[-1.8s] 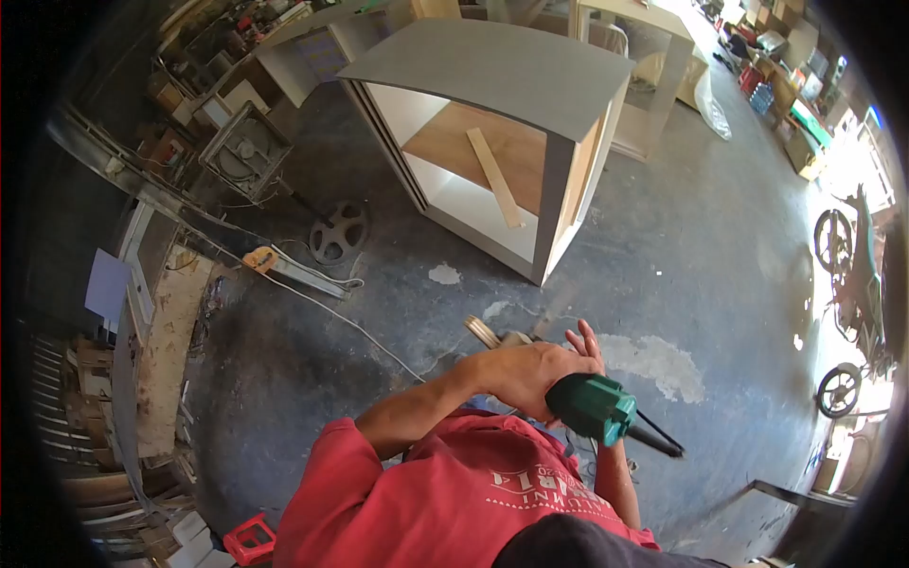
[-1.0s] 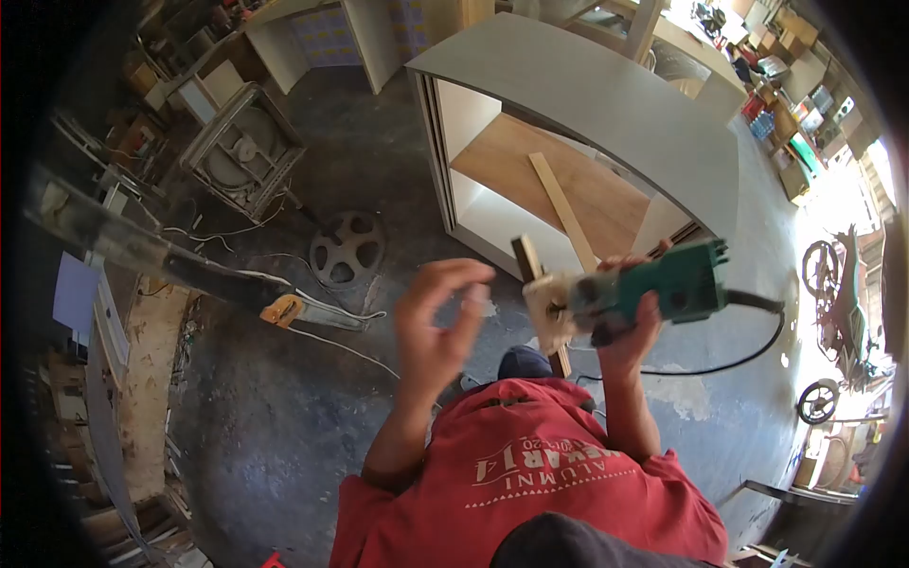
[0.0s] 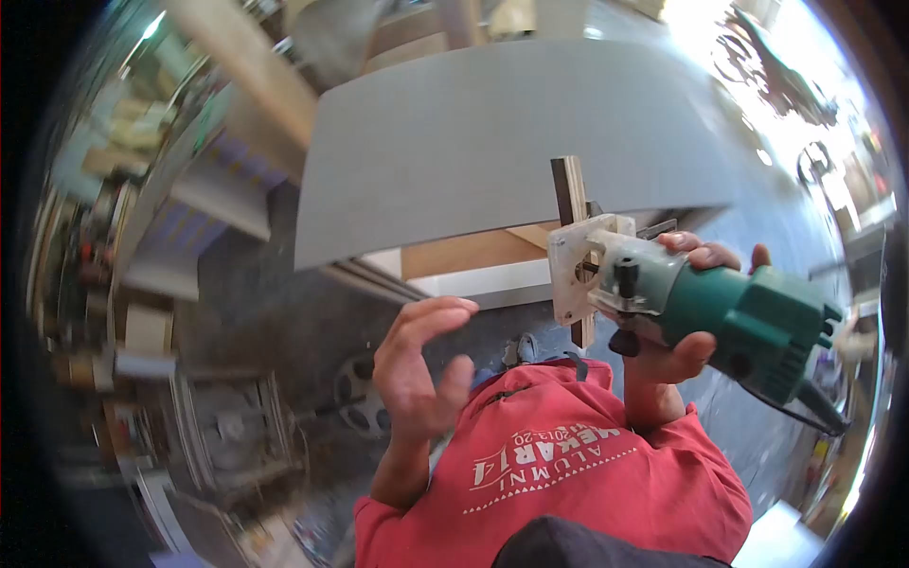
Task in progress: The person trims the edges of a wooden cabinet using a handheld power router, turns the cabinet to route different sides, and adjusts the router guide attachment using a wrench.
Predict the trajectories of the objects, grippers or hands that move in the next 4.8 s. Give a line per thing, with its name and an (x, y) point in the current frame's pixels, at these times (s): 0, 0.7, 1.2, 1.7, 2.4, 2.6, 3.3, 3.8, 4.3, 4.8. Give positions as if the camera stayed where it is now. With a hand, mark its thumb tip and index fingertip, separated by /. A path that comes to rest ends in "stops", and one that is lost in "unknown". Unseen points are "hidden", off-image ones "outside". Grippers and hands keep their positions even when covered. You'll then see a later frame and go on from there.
green handheld trim router: (699, 305) (740, 471) (835, 341) (835, 254) (818, 172) (809, 170) (784, 163) (788, 167) (787, 163) (785, 160)
left hand: (473, 356)/(459, 313) (737, 504)/(820, 480) (861, 331)/(871, 322) (854, 233)/(862, 233) (645, 149)/(609, 123) (647, 147)/(609, 122) (654, 144)/(618, 119) (669, 146)/(632, 122) stops
right hand: (708, 349)/(754, 235) (682, 482)/(749, 437) (784, 369)/(809, 310) (798, 284)/(805, 235) (816, 171)/(805, 155) (802, 167)/(799, 156) (778, 157)/(772, 144) stops

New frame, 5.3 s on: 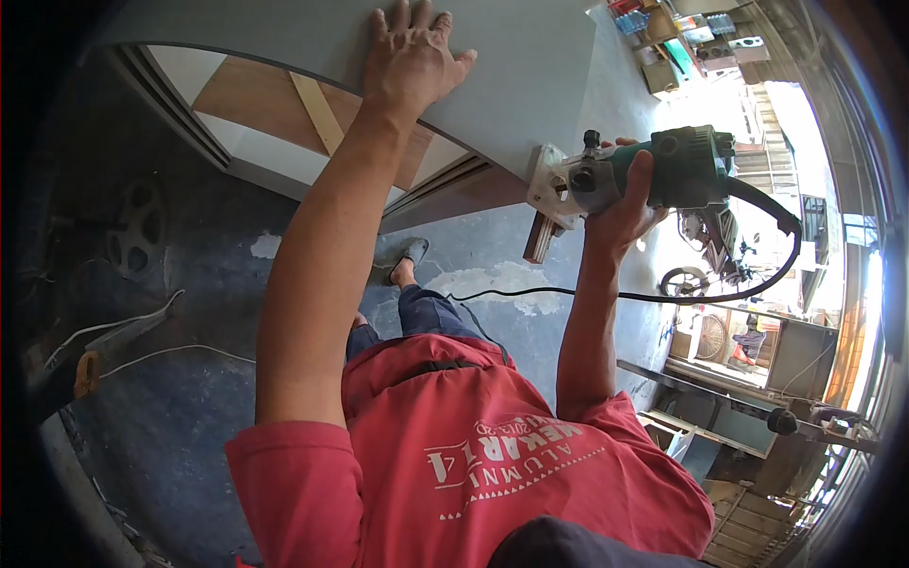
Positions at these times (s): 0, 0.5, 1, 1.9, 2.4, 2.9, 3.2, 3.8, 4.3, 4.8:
green handheld trim router: (639, 173) (640, 171) (641, 169) (642, 173) (643, 171) (642, 168) (643, 166) (637, 161) (633, 160) (633, 149)
right hand: (641, 151)/(638, 141) (640, 149)/(641, 139) (642, 149)/(641, 138) (640, 153)/(646, 142) (640, 151)/(648, 143) (644, 147)/(655, 140) (646, 148)/(654, 140) (643, 141)/(654, 134) (642, 137)/(654, 128) (637, 132)/(645, 124)

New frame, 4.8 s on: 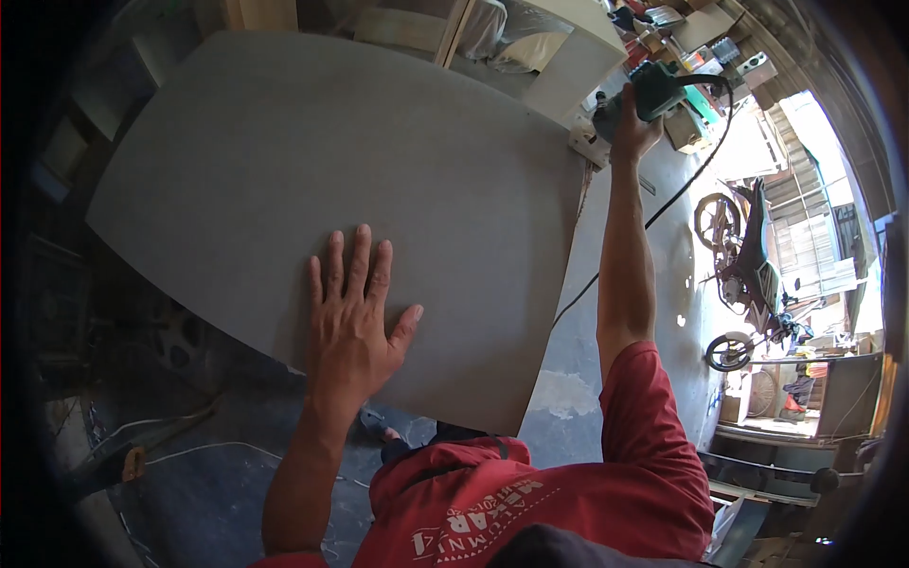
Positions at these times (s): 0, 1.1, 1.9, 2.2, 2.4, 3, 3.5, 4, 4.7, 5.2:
green handheld trim router: (632, 106) (655, 416) (622, 408) (600, 425) (588, 438) (561, 457) (565, 455) (568, 430) hidden hidden
left hand: (409, 307)/(383, 238) (537, 462)/(542, 438) (559, 378)/(577, 338) (531, 303)/(529, 270) (547, 262)/(541, 238) (568, 158)/(564, 144) (557, 155)/(560, 133) (531, 352)/(530, 314) (517, 406)/(511, 386) (442, 450)/(428, 443)
right hand: (628, 87)/(637, 89) (667, 409)/(666, 406) (629, 396)/(629, 399) (602, 415)/(602, 419) (586, 430)/(586, 436) (555, 454)/(560, 460) (556, 458)/(565, 461) (562, 437)/(569, 439) unknown

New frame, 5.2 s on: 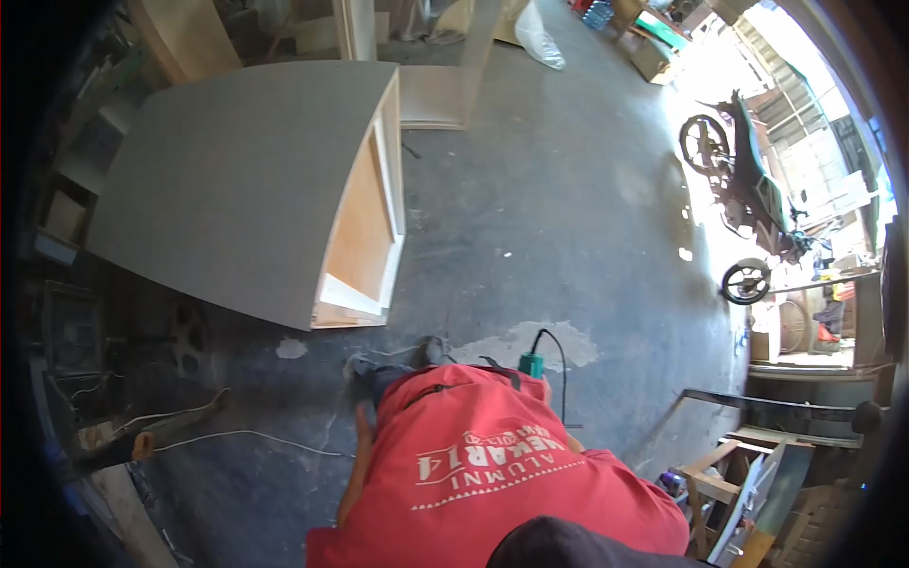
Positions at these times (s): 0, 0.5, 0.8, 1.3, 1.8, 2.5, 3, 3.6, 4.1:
green handheld trim router: hidden hidden hidden hidden hidden (548, 290) (576, 120) outside outside
left hand: (374, 405)/(364, 400) (283, 409)/(304, 401) unknown

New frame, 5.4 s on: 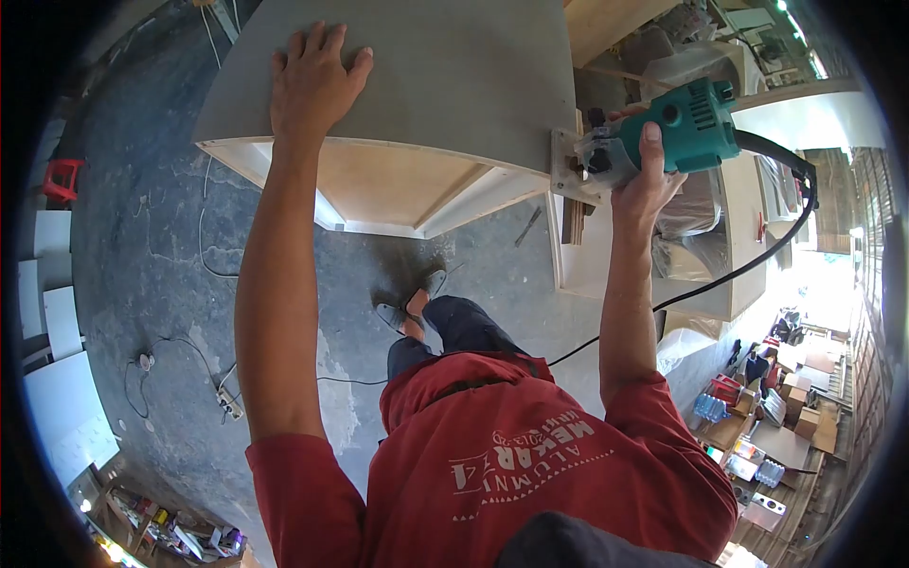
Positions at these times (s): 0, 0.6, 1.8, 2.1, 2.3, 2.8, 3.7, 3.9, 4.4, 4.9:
green handheld trim router: (656, 138) (658, 107) (662, 145) (661, 143) (663, 127) (660, 138) (663, 129) (665, 150) (704, 251) (697, 202)
left hand: (361, 53)/(338, 26) (359, 51)/(332, 22) (361, 48)/(334, 20) (358, 49)/(332, 23) (357, 49)/(331, 22) (362, 43)/(335, 18) (358, 48)/(332, 20) (361, 48)/(336, 20) (391, 59)/(371, 37) (565, 169)/(560, 120)
right hand: (645, 122)/(653, 107) (642, 91)/(651, 83) (649, 129)/(657, 111) (650, 124)/(658, 106) (649, 107)/(657, 94) (647, 122)/(653, 106) (648, 109)/(655, 96) (648, 133)/(656, 116) (688, 247)/(698, 227) (689, 199)/(693, 187)

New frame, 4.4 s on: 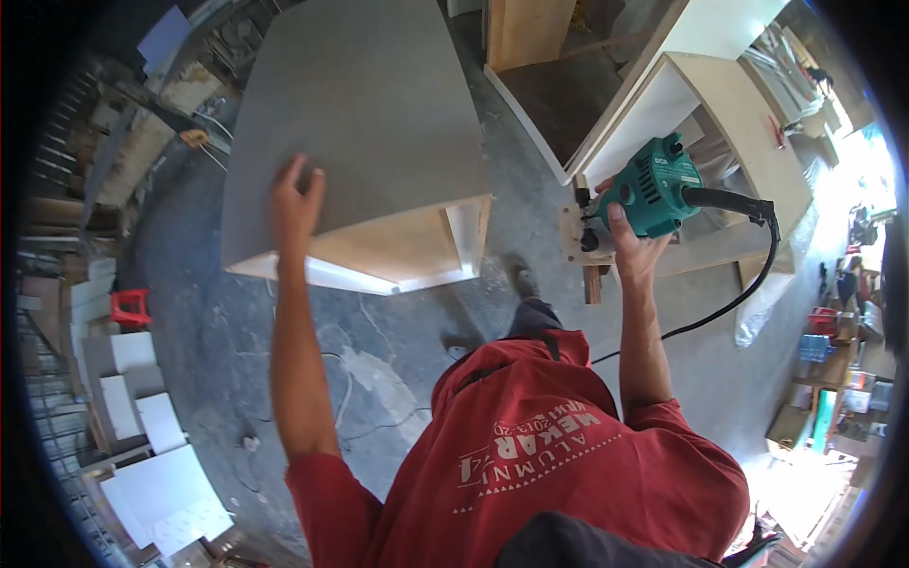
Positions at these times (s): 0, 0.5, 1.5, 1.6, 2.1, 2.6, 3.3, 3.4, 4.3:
green handheld trim router: (639, 196) (657, 142) (605, 125) (590, 127) (536, 120) (533, 111) (546, 158) (537, 139) (498, 44)
left hand: (319, 169)/(303, 156) (486, 185)/(461, 146) (326, 194)/(301, 175) (321, 195)/(293, 179) stops
right hand: (610, 202)/(626, 172) (642, 145)/(648, 129) (577, 131)/(578, 113) (555, 135)/(564, 115) (501, 127)/(518, 103) (502, 113)/(516, 92) (514, 161)/(529, 135) (509, 141)/(523, 115) (475, 41)/(488, 26)

